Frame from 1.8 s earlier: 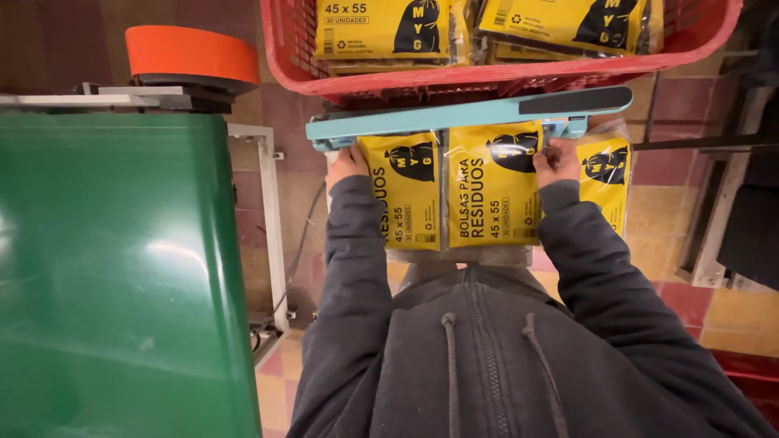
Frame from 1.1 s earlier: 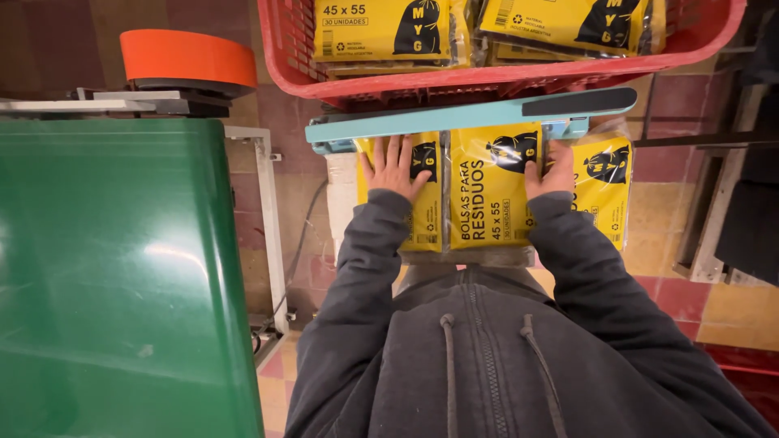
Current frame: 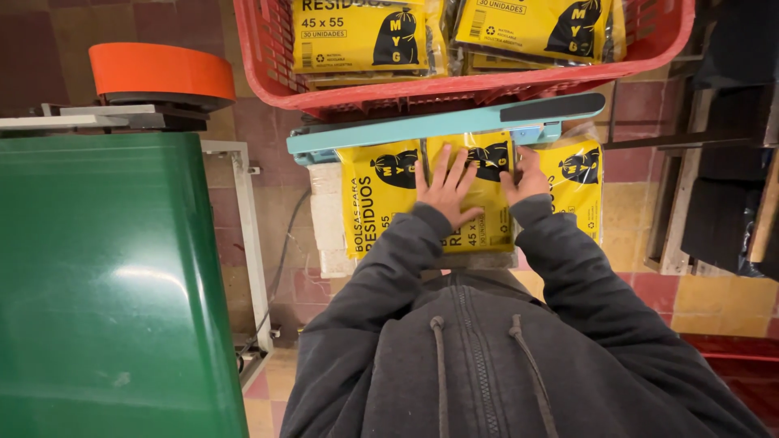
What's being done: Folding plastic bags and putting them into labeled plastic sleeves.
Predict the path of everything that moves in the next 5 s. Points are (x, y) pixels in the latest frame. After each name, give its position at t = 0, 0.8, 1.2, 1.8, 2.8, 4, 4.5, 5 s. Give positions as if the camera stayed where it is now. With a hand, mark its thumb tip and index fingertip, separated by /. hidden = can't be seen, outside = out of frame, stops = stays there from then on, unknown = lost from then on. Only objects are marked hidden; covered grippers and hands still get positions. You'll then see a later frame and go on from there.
yellow pack of trash bags: (380, 197) (380, 197) (380, 197) (382, 202) (384, 201) (388, 196) (388, 208) (394, 213)
light blue heat sealer: (444, 128) (434, 130) (430, 132) (428, 135) (430, 134) (433, 139) stops
left hand: (482, 212)/(473, 162) (484, 206)/(473, 157) (483, 206)/(470, 159) (420, 205)/(391, 168) (417, 218)/(391, 185) (356, 194)/(347, 196) (372, 206)/(360, 201) (376, 211)/(371, 202)
right hand: (503, 173)/(520, 152) (474, 121)/(477, 112) (470, 122)/(471, 114) (466, 118)/(474, 109) (466, 119)/(476, 109) (464, 148)/(462, 138) (485, 178)/(512, 168) (485, 196)/(481, 172)

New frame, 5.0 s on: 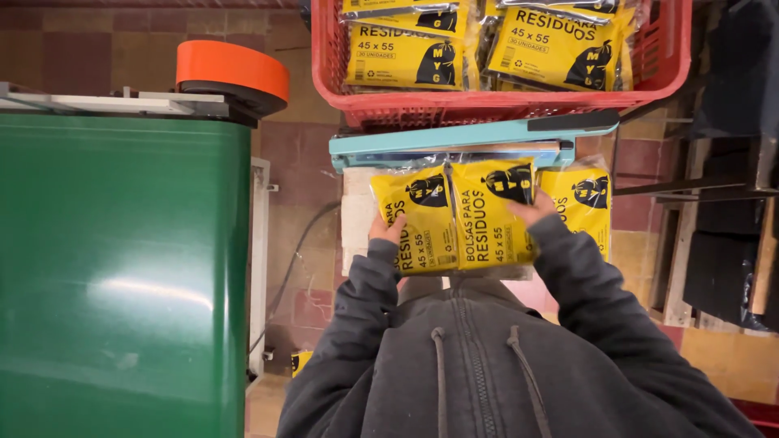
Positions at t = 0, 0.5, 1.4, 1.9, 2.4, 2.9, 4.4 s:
yellow pack of trash bags: (494, 213) (438, 246) (569, 57) stops
yellow pack of trash bags: (578, 209) (578, 209) (578, 209) (558, 217) (585, 250) (449, 257) (491, 197)
left hand: (402, 215)/(398, 207) (420, 237)/(414, 221) (504, 250)/(496, 234) (573, 244)/(542, 212) (566, 269)/(551, 205) (397, 240)/(401, 230) (368, 160)/(364, 168)
right hand: (507, 205)/(504, 185) (458, 240)/(482, 192) (694, 89)/(696, 91) (570, 216)/(577, 206) (605, 278)/(612, 250) (491, 234)/(481, 235) (403, 222)/(392, 186)

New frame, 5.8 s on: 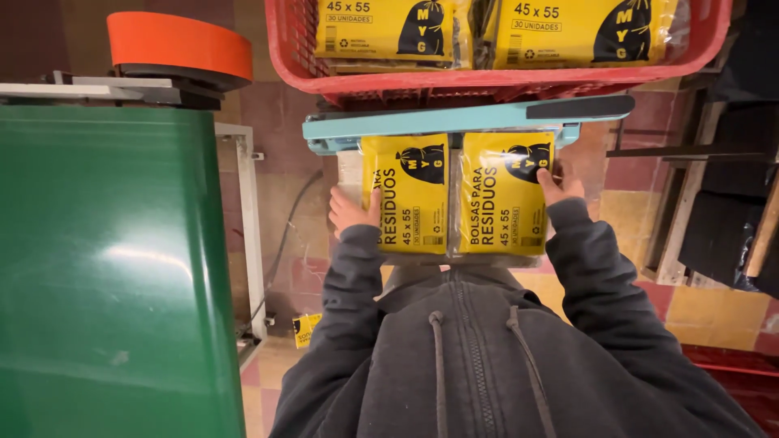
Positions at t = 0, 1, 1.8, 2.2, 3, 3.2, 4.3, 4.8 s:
yellow pack of trash bags: (505, 195) (500, 209) (549, 292) (497, 211) (493, 190) stops
left hand: (379, 193)/(333, 187) (461, 153)/(446, 138) (485, 292)/(489, 290) (447, 160)/(445, 151) (444, 198)/(422, 157) (449, 196)/(420, 154) (500, 203)/(497, 154) (466, 191)/(432, 151)
right hand: (540, 170)/(550, 162) (545, 167)/(551, 164) (634, 313)/(648, 313) (536, 158)/(544, 157) (467, 205)/(481, 158) (456, 220)/(462, 169) (497, 120)/(497, 106) (495, 120)/(492, 108)

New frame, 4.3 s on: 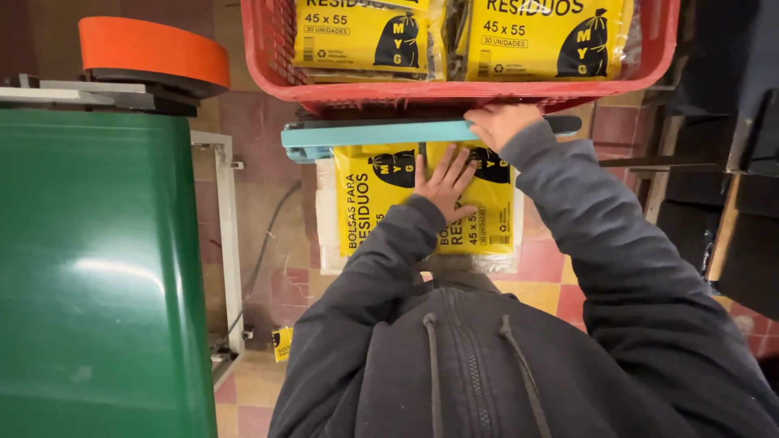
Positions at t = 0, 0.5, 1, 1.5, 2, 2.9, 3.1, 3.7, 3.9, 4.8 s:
light blue heat sealer: (430, 134) (426, 135) (424, 133) (423, 133) (421, 133) (416, 136) (414, 136) (412, 136) (400, 136) (392, 135)
left hand: (477, 209)/(473, 161) (443, 197)/(410, 158) (444, 191)/(399, 152) (438, 185)/(442, 157) (438, 187)/(442, 159) (404, 274)/(395, 240) (397, 278)/(393, 249) (411, 215)/(401, 193) (415, 198)/(395, 168) (415, 196)/(367, 181)

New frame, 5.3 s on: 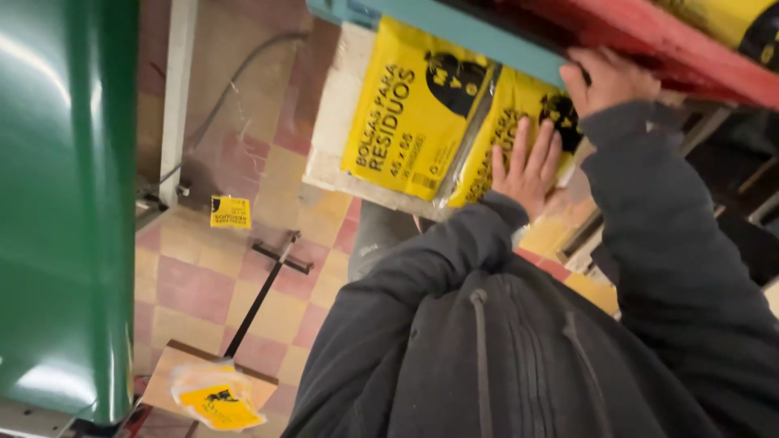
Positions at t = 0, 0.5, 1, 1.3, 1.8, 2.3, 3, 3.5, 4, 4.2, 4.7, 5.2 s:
yellow pack of trash bags: (514, 146) (530, 164) (521, 153) (533, 199) (484, 52) outside hidden hidden hidden hidden outside outside
yellow pack of trash bags: (414, 109) (414, 109) (426, 114) (408, 134) outside hidden hidden hidden hidden hidden hidden hidden
light blue heat sealer: (487, 43) (528, 80) stops
left hand: (563, 182)/(556, 129) (487, 181)/(483, 151) (413, 93)/(394, 74) (390, 128)/(386, 101) (288, 169)/(311, 93) (191, 245)/(177, 225) (40, 428)/(76, 401) outside outside outside (14, 399)/(23, 398) (412, 111)/(388, 100)
right hand: (567, 66)/(574, 51) (620, 141)/(621, 149) (546, 155)/(553, 143) (566, 206)/(570, 189) (533, 70)/(545, 41) outside (290, 125)/(288, 144) (212, 212)/(219, 217) (159, 247)/(174, 248) (145, 268)/(160, 269) (171, 307)/(172, 301) outside

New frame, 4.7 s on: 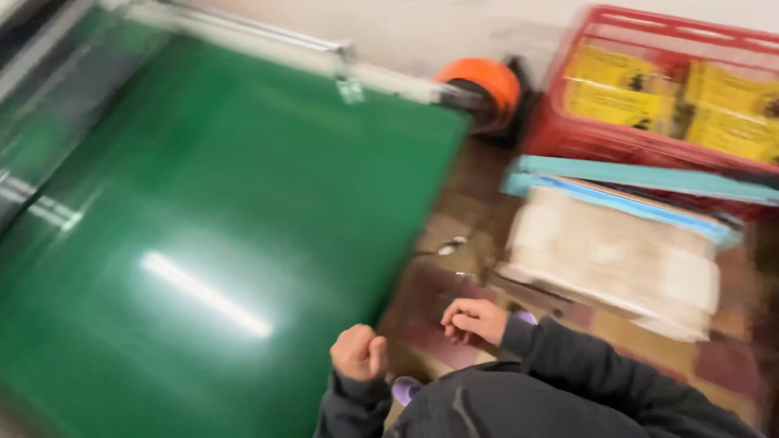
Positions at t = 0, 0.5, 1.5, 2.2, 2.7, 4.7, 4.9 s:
left hand: (383, 331)/(369, 349) (666, 130)/(659, 125) (665, 89)/(657, 72) (640, 109)/(628, 85) (666, 103)/(652, 101) unknown
right hand: (456, 318)/(448, 323) outside/(769, 116) (708, 96)/(719, 79) (693, 114)/(712, 87) (650, 98)/(655, 87) outside outside

